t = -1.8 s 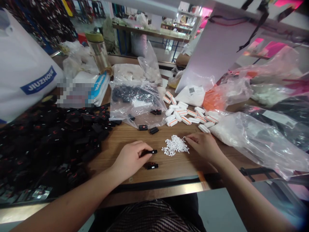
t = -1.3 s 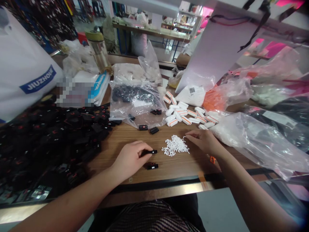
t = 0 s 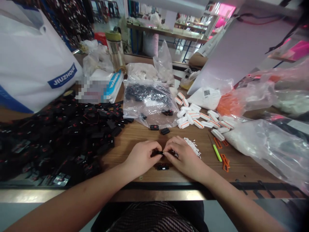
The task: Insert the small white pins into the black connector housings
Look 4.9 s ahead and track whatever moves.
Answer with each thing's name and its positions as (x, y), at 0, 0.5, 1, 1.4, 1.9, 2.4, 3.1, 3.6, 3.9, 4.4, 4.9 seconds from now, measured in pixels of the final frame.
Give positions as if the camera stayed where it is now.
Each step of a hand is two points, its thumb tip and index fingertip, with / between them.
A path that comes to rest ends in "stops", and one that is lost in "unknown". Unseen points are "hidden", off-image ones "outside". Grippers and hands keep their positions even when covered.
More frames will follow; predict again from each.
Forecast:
black connector housing: (165, 131) (165, 131) (164, 132) (166, 133) (159, 141) (158, 146) stops
left hand: (159, 155)/(161, 154) (159, 155)/(161, 154) (157, 159)/(159, 158) (154, 159)/(160, 156) (156, 144)/(161, 135) (157, 148)/(161, 145) stops
right hand: (165, 152)/(165, 155) (165, 154)/(162, 157) (169, 132)/(163, 131) (172, 135)/(164, 129) (162, 143)/(158, 140) (203, 153)/(201, 155) (204, 154)/(203, 158) (170, 146)/(168, 150) (164, 145)/(163, 148) (164, 146)/(160, 147) (184, 140)/(183, 144)

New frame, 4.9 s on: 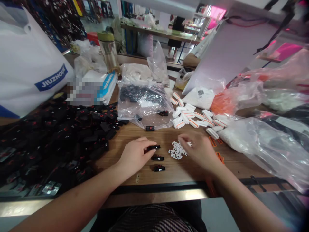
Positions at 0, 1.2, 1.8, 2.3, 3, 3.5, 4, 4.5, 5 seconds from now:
black connector housing: (150, 128) (150, 128) (150, 128) (150, 128) (157, 144) (152, 139) (153, 141) (154, 141) (152, 139)
left hand: (154, 150)/(157, 146) (154, 151)/(158, 149) (153, 151)/(157, 149) (153, 153)/(155, 149) (157, 149)/(163, 143) (151, 140)/(152, 139) (153, 142)/(154, 139) stops
right hand: (180, 140)/(179, 144) (159, 149)/(159, 152) (157, 149)/(157, 152) (157, 135)/(154, 134) (161, 146)/(157, 146) (195, 144)/(193, 147) (199, 145)/(196, 148) (195, 144)/(196, 149) (159, 138)/(158, 141)

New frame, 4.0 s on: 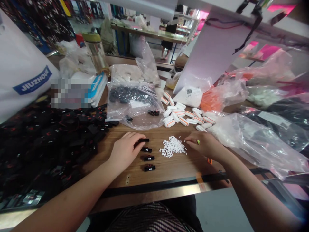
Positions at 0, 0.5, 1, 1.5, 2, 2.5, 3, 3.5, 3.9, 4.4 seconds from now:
right hand: (189, 142)/(186, 145) (185, 141)/(187, 146) (148, 137)/(147, 140) (148, 139)/(147, 141) (148, 141)/(142, 141) (181, 137)/(180, 139) (184, 136)/(182, 137) (186, 136)/(184, 139) (179, 136)/(179, 139) (149, 139)/(148, 142)

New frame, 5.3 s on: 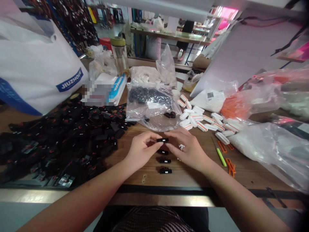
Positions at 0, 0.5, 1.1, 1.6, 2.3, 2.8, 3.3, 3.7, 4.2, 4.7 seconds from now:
black connector housing: (162, 140) (167, 144) (167, 147) stops
black connector housing: (168, 115) (168, 115) (167, 114) (159, 132) (156, 132) (156, 133) (157, 133) (157, 133) (157, 133) (159, 136)
left hand: (161, 143)/(161, 140) (158, 139)/(161, 137) (157, 137)/(160, 137) (158, 139)/(159, 126) (157, 136)/(155, 130) (157, 136)/(156, 132) (157, 137)/(157, 132) (157, 137)/(157, 132) (157, 137)/(157, 132) (158, 139)/(161, 135)
right hand: (168, 144)/(163, 137) (171, 145)/(166, 145) (167, 115)/(165, 115) (160, 137)/(160, 129) (200, 143)/(202, 149) (200, 143)/(198, 146) (203, 143)/(198, 144) (207, 145)/(204, 149) (210, 148)/(206, 148) (202, 146)/(201, 148)

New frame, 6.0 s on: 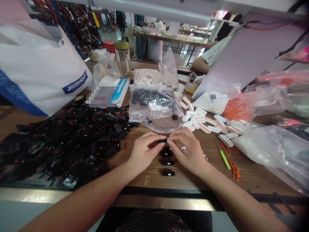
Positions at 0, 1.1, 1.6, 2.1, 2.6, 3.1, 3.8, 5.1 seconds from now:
black connector housing: (163, 140) (161, 140) (163, 138) (163, 138) (162, 137) (165, 142) (162, 141) (171, 145)
right hand: (170, 141)/(168, 143) (171, 144)/(164, 141) (207, 152)/(205, 156) unknown

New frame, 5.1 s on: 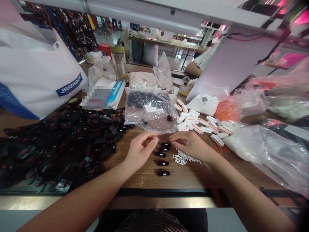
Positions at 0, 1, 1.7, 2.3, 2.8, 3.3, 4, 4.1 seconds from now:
black connector housing: (170, 118) hidden (152, 135) (152, 135) (152, 135) (153, 137) (158, 144) (158, 144)
left hand: (157, 139)/(159, 135) (156, 144)/(161, 133) (156, 137)/(154, 133) (156, 138)/(155, 134) (156, 138)/(154, 134) (158, 140)/(158, 135) (161, 147)/(164, 142) (161, 147)/(163, 142)
right hand: (174, 141)/(169, 141) (159, 138)/(155, 124) (202, 147)/(203, 153) (199, 154)/(196, 156) (205, 153)/(200, 154) (206, 152)/(208, 159) (165, 145)/(164, 148) (165, 145)/(164, 148)

